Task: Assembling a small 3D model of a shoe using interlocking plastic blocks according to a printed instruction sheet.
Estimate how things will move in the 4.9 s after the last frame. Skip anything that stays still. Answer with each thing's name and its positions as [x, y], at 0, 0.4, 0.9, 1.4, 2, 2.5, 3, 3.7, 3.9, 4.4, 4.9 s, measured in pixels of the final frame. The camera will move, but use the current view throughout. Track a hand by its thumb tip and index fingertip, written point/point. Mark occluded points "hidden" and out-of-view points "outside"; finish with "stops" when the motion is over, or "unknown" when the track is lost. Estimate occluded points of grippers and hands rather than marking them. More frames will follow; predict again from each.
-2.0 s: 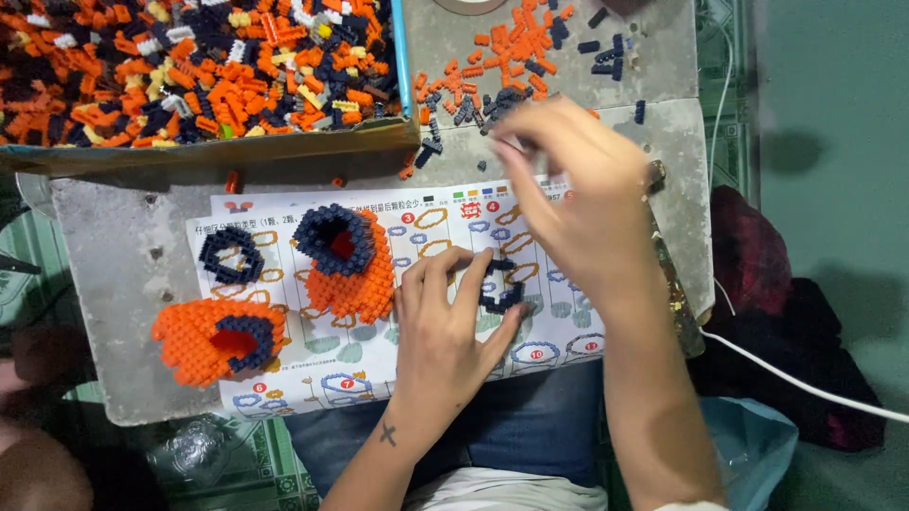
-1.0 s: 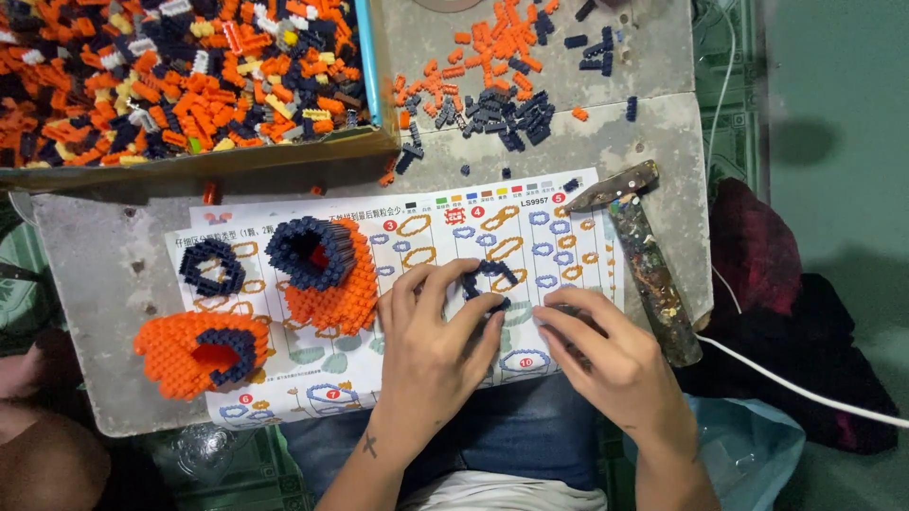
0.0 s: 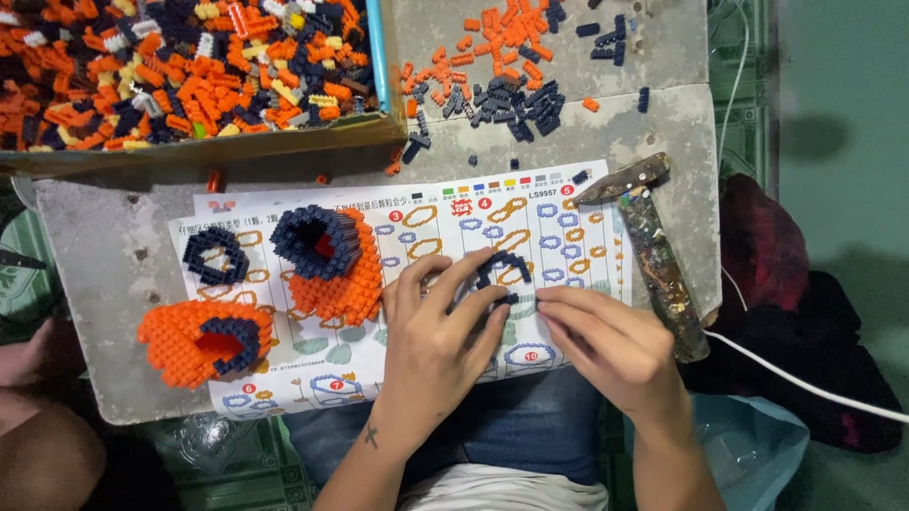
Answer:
small navy block: [538, 302] [514, 295] [515, 295] [516, 296] hidden hidden hidden hidden hidden hidden hidden
left hand: [505, 305]/[501, 289] [504, 304]/[500, 288] [505, 304]/[501, 289] [505, 305]/[501, 289] [503, 305]/[501, 289] [503, 304]/[502, 292] [503, 307]/[500, 293] [506, 309]/[494, 283] [507, 306]/[497, 266] stops
right hand: [542, 318]/[541, 306] [527, 307]/[522, 294] [531, 307]/[524, 293] [532, 306]/[527, 292] [529, 310]/[524, 299] [535, 304]/[519, 295] [528, 319]/[519, 297] [537, 311]/[523, 288] [534, 312]/[521, 287] [534, 155]/[532, 135] [501, 151]/[502, 149]

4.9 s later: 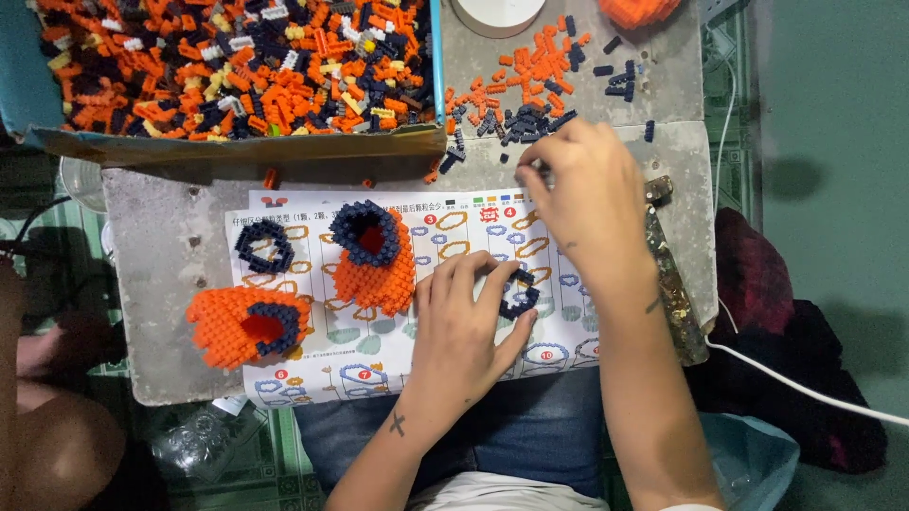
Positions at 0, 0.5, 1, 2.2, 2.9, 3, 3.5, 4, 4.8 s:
navy block ring under assembly: [517, 292] [515, 292] [520, 287] [522, 282] [522, 283] [523, 280] [526, 297] [528, 349] [515, 349]
small navy block: hidden hidden hidden [594, 301] [588, 300] [588, 299] [583, 298] [537, 336] hidden
left hand: [529, 311]/[513, 267] [527, 309]/[510, 267] [531, 311]/[525, 265] [526, 307]/[515, 256] [531, 306]/[519, 257] [526, 303]/[520, 257] [525, 291]/[528, 280] [513, 340]/[525, 318] [510, 349]/[519, 316]
right hand: [525, 168]/[526, 166] [521, 141]/[523, 133] [603, 305]/[586, 281] [593, 292]/[587, 239] [597, 292]/[584, 261] [599, 292]/[589, 273] [587, 305]/[587, 295] [547, 338]/[545, 327] [538, 335]/[532, 337]

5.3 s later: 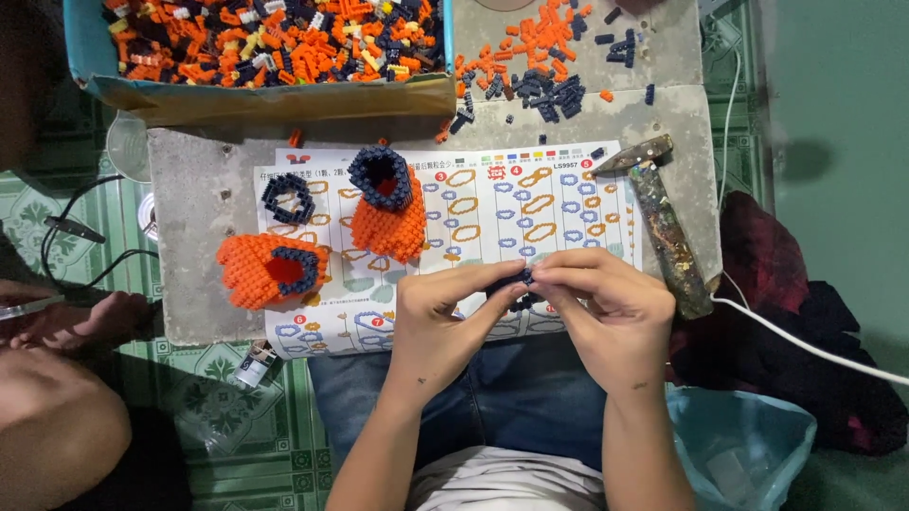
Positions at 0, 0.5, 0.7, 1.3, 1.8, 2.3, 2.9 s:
navy block ring under assembly: [517, 287] [519, 287] [516, 291] [511, 288] [513, 289] [515, 274] [511, 233]
left hand: [516, 286]/[526, 258] [514, 289]/[522, 263] [513, 291]/[514, 264] [512, 288]/[509, 260] [512, 292]/[509, 264] [524, 277]/[523, 247] [507, 250]/[499, 219]
right hand: [540, 277]/[536, 277] [543, 286]/[547, 264] [538, 291]/[542, 270] [533, 283]/[538, 270] [531, 287]/[537, 277] [538, 269]/[540, 253] [539, 254]/[522, 220]

